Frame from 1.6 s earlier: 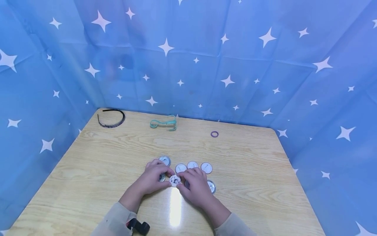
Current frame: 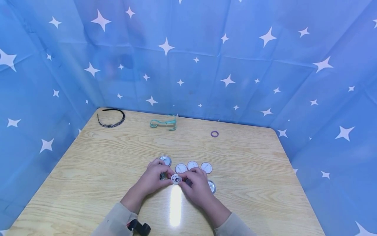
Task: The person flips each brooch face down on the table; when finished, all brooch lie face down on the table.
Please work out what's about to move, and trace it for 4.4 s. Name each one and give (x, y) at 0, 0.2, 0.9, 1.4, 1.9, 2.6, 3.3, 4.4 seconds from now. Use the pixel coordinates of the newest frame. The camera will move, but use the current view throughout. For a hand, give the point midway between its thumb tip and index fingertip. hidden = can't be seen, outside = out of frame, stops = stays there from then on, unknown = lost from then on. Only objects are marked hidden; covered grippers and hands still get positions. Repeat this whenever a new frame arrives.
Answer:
left hand: (178, 180) (178, 180) (178, 182) (178, 182) (180, 184) (179, 184) (179, 184) (160, 172)

